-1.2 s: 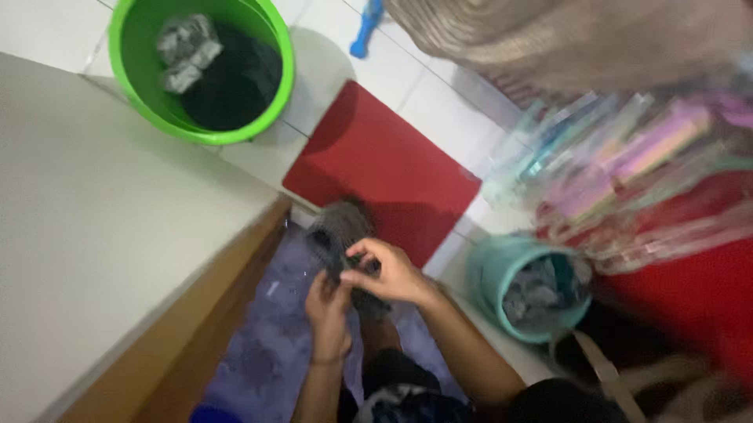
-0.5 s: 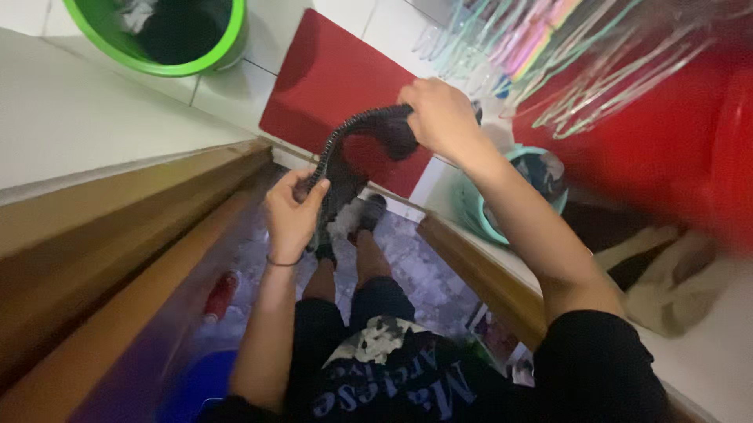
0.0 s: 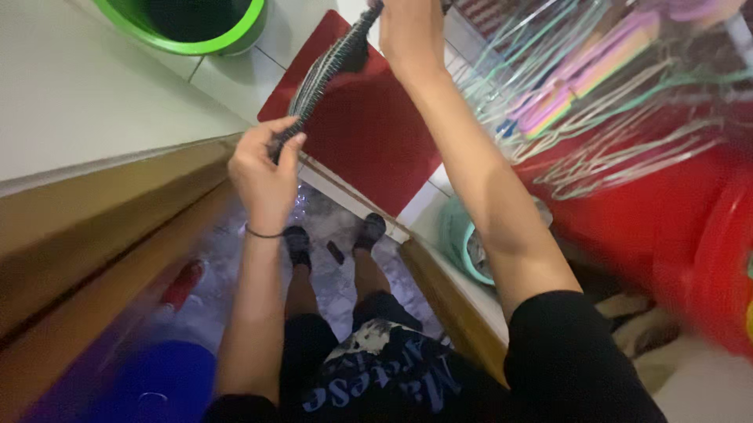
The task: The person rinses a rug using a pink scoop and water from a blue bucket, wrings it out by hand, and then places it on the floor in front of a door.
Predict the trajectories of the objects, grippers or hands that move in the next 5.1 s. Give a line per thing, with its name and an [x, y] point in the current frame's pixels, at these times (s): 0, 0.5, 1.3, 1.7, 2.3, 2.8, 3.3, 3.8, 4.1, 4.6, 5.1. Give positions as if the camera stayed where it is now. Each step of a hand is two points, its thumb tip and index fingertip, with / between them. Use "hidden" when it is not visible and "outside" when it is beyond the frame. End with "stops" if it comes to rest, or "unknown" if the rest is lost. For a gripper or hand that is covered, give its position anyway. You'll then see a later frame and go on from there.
dark gray striped rug: [329, 68] [303, 104] [325, 140] [314, 134] [338, 102] [331, 95] [326, 85] [335, 69] [355, 68] stops
left hand: [298, 138]/[290, 124] [307, 191]/[308, 181] [361, 218]/[364, 210] [369, 228]/[374, 217] [253, 109]/[238, 107] [202, 53]/[181, 47] [187, 55]/[160, 38] [271, 101]/[265, 80] [294, 157]/[281, 155] [305, 186]/[308, 179] [309, 135]/[333, 133]

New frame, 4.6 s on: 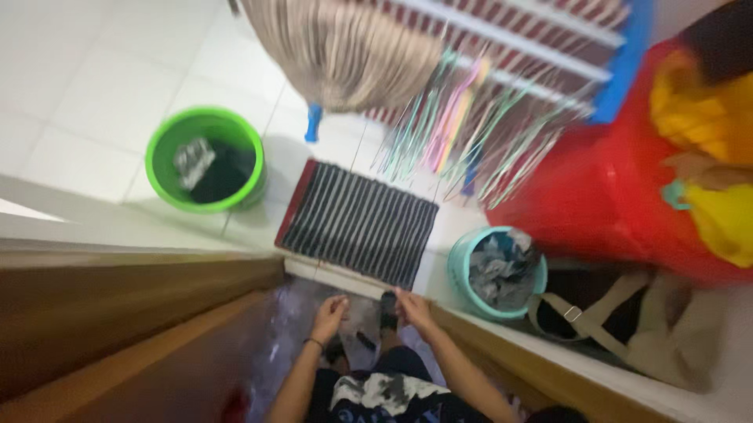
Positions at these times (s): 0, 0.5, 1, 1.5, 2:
left hand: [349, 294]/[350, 290] [325, 232]/[341, 226] [326, 167]/[338, 163] [315, 123]/[326, 121] [326, 102]/[334, 100]
right hand: [398, 284]/[397, 302] [453, 232]/[425, 243] [426, 125]/[404, 136] [391, 70]/[371, 85] [398, 16]/[385, 35]

